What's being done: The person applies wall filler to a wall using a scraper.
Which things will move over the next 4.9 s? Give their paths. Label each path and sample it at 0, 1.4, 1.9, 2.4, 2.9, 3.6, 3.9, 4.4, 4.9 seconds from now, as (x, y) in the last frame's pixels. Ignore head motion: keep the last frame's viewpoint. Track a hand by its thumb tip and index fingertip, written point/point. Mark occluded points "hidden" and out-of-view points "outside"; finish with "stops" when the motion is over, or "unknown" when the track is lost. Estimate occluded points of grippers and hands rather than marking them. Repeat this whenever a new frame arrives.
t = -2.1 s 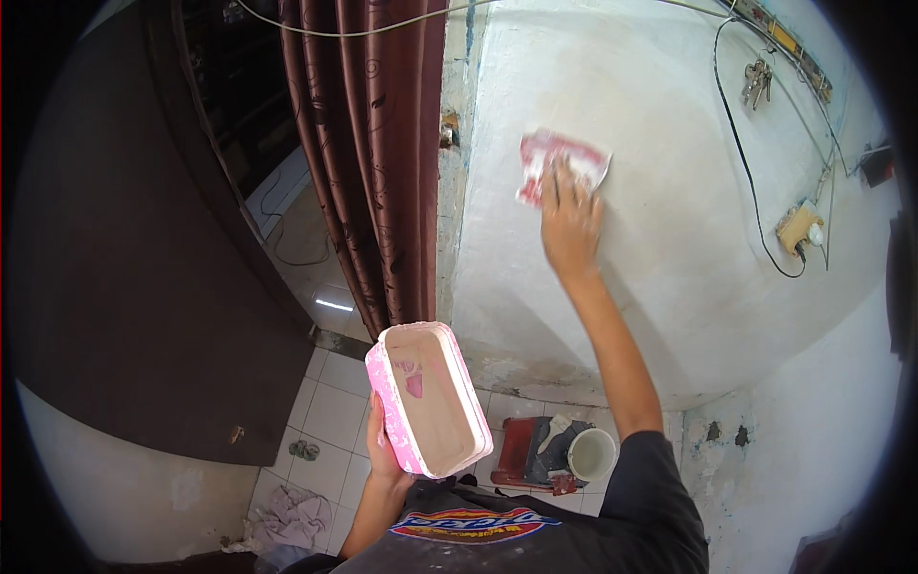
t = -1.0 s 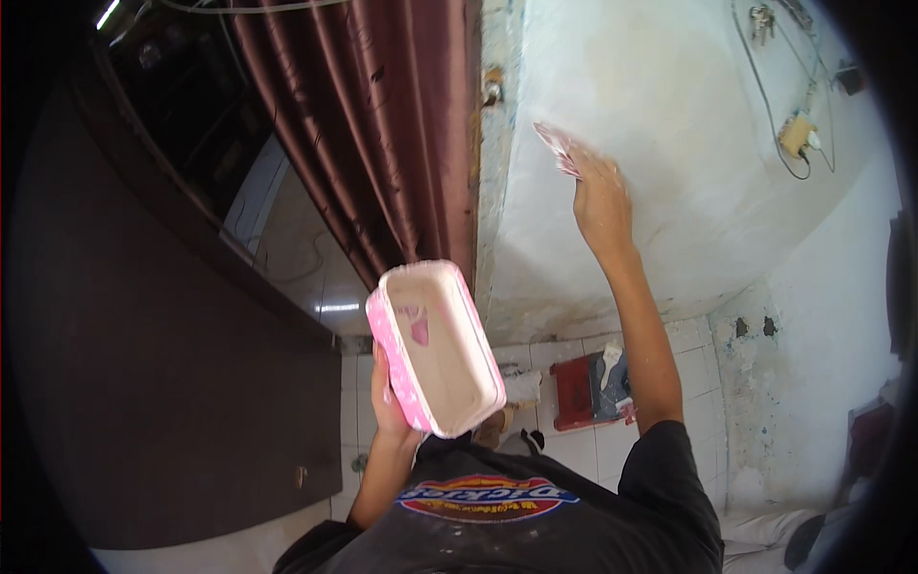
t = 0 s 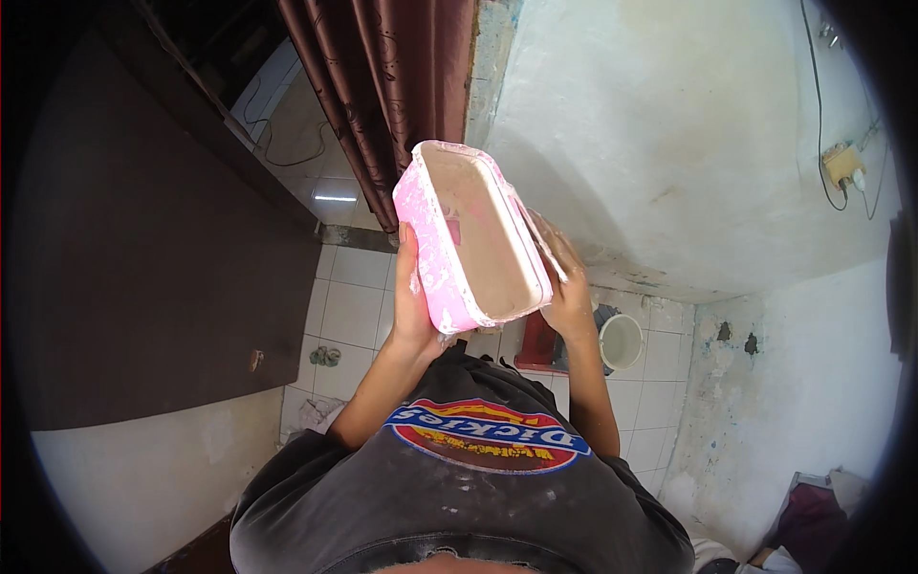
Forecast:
pink plastic filler tub: (470, 238) (517, 257) (517, 260) (511, 270) (513, 274) (492, 271) (494, 270) (498, 268) (502, 257)
red plastic scraper: (544, 244) (581, 247) (556, 243) (535, 307) (554, 267) (529, 316) (569, 282) (577, 273) (570, 255)
left hand: (402, 224)/(451, 207) (464, 267)/(488, 236) (474, 291)/(493, 252) (463, 316)/(480, 273) (474, 333)/(476, 287) (466, 346)/(474, 301) unknown
right hand: (537, 256)/(532, 220) (613, 251)/(613, 218) (583, 288)/(581, 243) (572, 336)/(557, 298) (589, 303)/(577, 266) (576, 329)/(562, 307) (602, 299)/(593, 274) (609, 292)/(603, 266) (604, 268)/(607, 251)

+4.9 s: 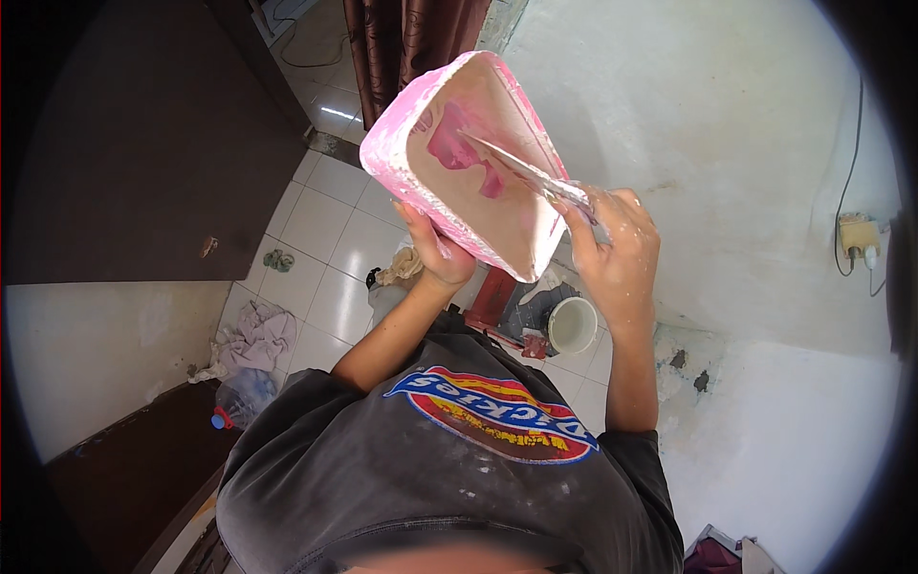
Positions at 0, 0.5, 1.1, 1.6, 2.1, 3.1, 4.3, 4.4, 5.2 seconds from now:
pink plastic filler tub: (465, 164) (467, 174) (477, 173) (487, 185) (480, 194) (422, 161) (427, 157) (422, 153) (382, 137)
red plastic scraper: (538, 178) (521, 195) (560, 165) (530, 171) (491, 192) (408, 139) (501, 194) (509, 198) (712, 60)
left hand: (396, 208)/(417, 157) (397, 199)/(433, 158) (416, 194)/(450, 156) (428, 182)/(473, 156) (425, 182)/(471, 173) (383, 149)/(425, 144) (388, 115)/(436, 129) (385, 117)/(431, 128) (343, 116)/(385, 113)
right hand: (573, 204)/(581, 186) (549, 225)/(559, 211) (562, 220)/(575, 209) (548, 213)/(558, 200) (508, 225)/(517, 208) (417, 161)/(435, 156) (532, 198)/(539, 192) (539, 204)/(544, 195) (681, 74)/(705, 59)

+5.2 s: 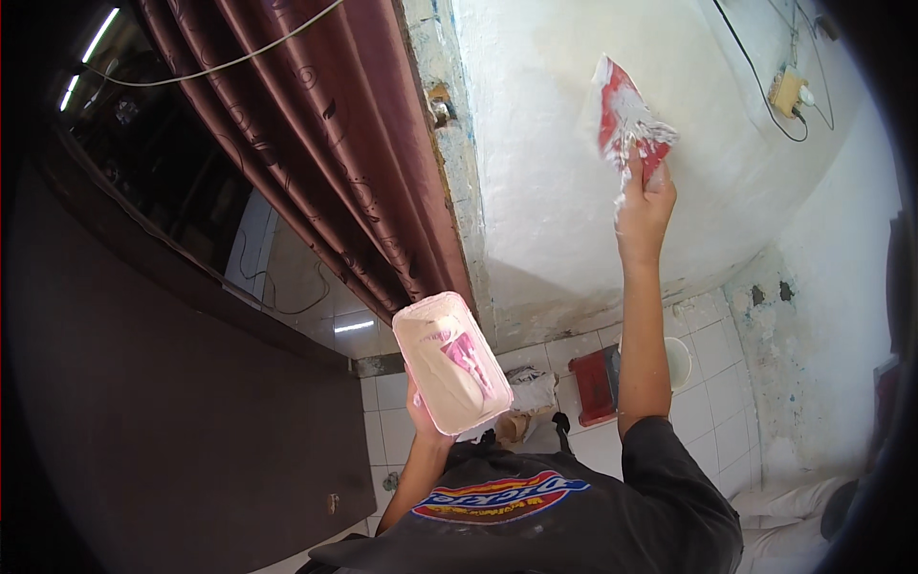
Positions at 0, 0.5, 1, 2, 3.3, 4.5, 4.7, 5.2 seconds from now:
pink plastic filler tub: (450, 363) (433, 369) (431, 362) (436, 368) (462, 336) (457, 360) (460, 363) (451, 361)
red plastic scraper: (630, 122) (540, 168) (531, 166) (541, 219) (557, 266) (557, 280) (545, 287) (520, 327)
left hand: (409, 366)/(438, 343) (392, 373)/(421, 351) (389, 371)/(416, 350) (402, 378)/(428, 354) (402, 342)/(437, 318) (390, 353)/(430, 329) (405, 344)/(441, 327) (413, 332)/(454, 329)
right hand: (621, 158)/(624, 126) (559, 204)/(554, 169) (557, 201)/(550, 167) (565, 234)/(552, 209) (572, 293)/(567, 272) (578, 299)/(574, 285) (576, 275)/(574, 257) (537, 306)/(534, 291)

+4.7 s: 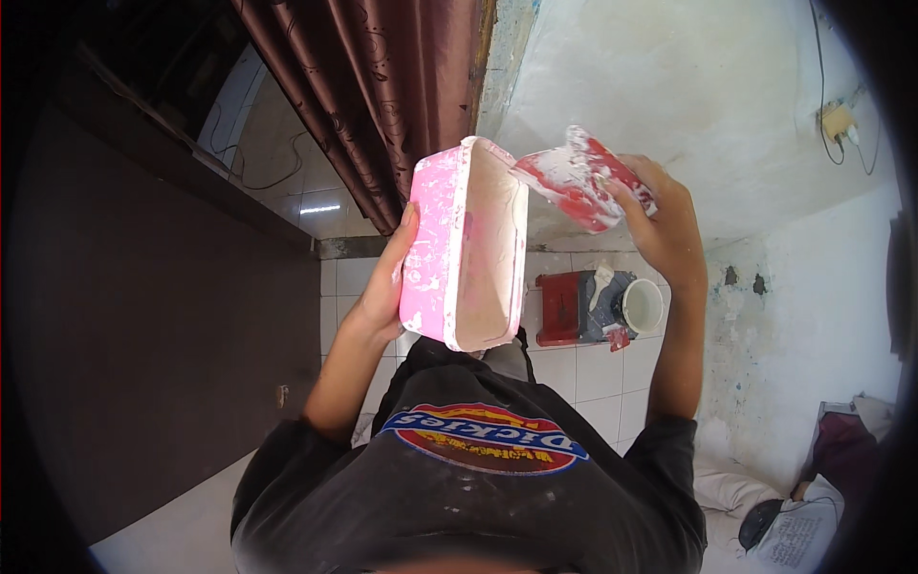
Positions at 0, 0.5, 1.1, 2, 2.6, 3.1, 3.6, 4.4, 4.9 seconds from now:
pink plastic filler tub: (463, 244) (453, 240) (450, 207) (501, 250) (458, 227) (453, 215) (458, 211) (448, 209) (446, 205)
red plastic scraper: (578, 181) (538, 218) (531, 269) (704, 74) (694, 49) (662, 9) outside (602, 71) (592, 53)
left hand: (405, 211)/(446, 199) (418, 197)/(459, 206) (411, 179)/(439, 184) (446, 253)/(469, 231) (401, 222)/(432, 207) (390, 205)/(429, 191) (393, 202)/(433, 187) (386, 201)/(426, 189) (384, 200)/(424, 184)
right hand: (617, 178)/(617, 160) (564, 199)/(560, 183) (550, 251)/(531, 242) (701, 101)/(707, 79) (671, 88)/(683, 53) (660, 58)/(660, 19) (658, 46)/(655, 13) (626, 104)/(625, 69) (625, 86)/(614, 52)

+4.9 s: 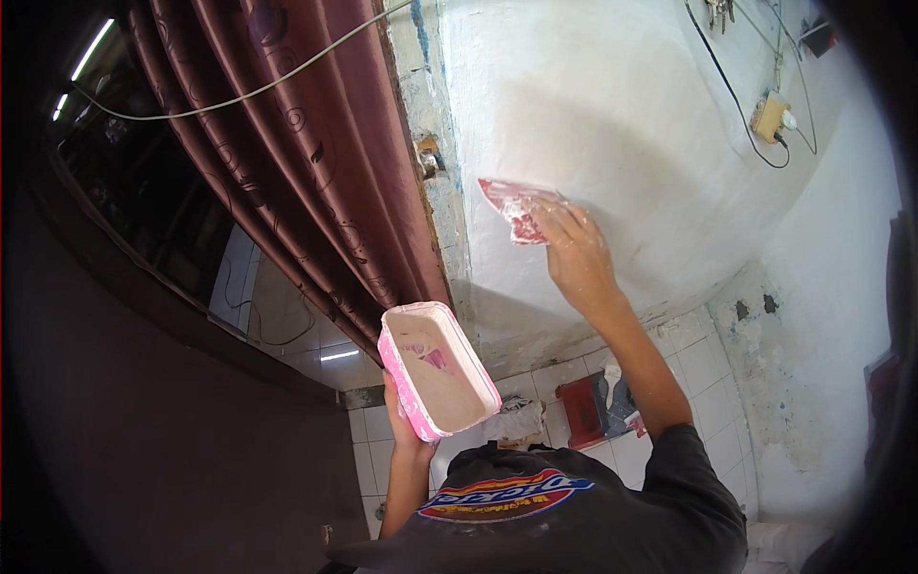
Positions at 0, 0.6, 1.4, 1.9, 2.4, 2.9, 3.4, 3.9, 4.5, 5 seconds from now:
pink plastic filler tub: (438, 370) (449, 363) (479, 352) (512, 372) (512, 378) (504, 371) (492, 371) (511, 369) (474, 381) (470, 381)
red plastic scraper: (521, 208) (508, 231) (541, 268) (560, 291) (561, 336) (564, 384) (563, 379) (604, 242) (543, 213) (546, 218)
left hand: (384, 376)/(416, 355) (391, 372)/(423, 347) (416, 373)/(450, 339) (465, 361)/(486, 343) (480, 360)/(498, 351) (469, 352)/(479, 345) (455, 374)/(479, 360) (463, 377)/(489, 356) (424, 378)/(456, 366) (420, 377)/(452, 366)
right hand: (557, 227)/(538, 199) (543, 254)/(527, 231) (526, 349)/(517, 325) (574, 275)/(567, 259) (568, 321)/(556, 305) (563, 364)/(545, 360) (570, 357)/(550, 353) (621, 251)/(612, 234) (555, 244)/(560, 211) (551, 242)/(552, 218)

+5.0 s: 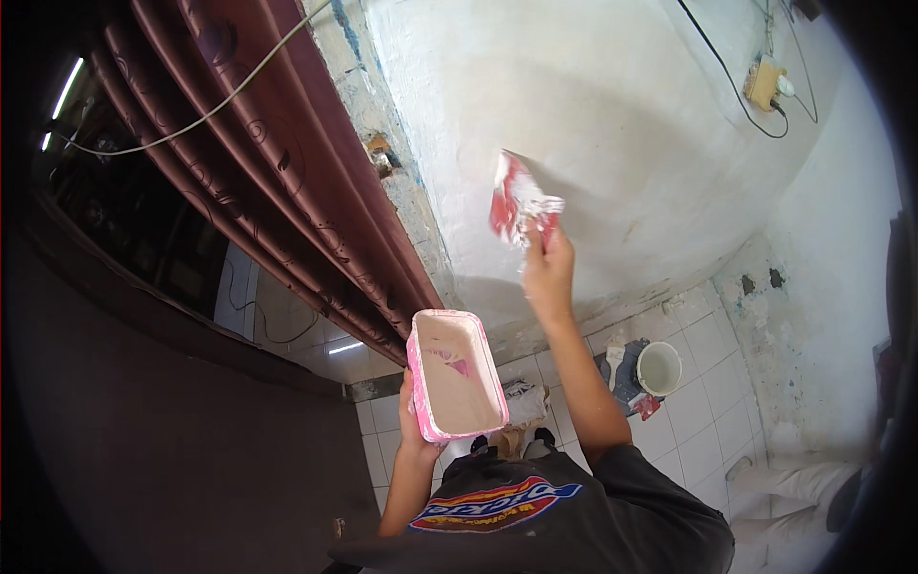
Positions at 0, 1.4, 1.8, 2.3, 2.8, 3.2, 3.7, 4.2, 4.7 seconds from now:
pink plastic filler tub: (456, 375) (478, 360) (463, 367) (435, 372) (424, 381) (414, 383) (410, 389) (411, 384) (424, 383)
red plastic scraper: (521, 204) (519, 112) (474, 116) (469, 122) (461, 175) (514, 223) (551, 207) (538, 205) (534, 219)
left hand: (404, 373)/(438, 360) (428, 365)/(459, 347) (413, 370)/(445, 353) (388, 369)/(421, 357) (376, 376)/(409, 363) (364, 374)/(398, 361) (361, 379)/(393, 369) (363, 373)/(394, 364) (374, 374)/(406, 363)
right hand: (528, 230)/(528, 203) (563, 141)/(539, 107) (501, 142)/(477, 109) (512, 136)/(475, 103) (491, 191)/(465, 163) (539, 229)/(528, 214) (544, 240)/(558, 216) (530, 248)/(543, 216) (542, 245)/(535, 220)

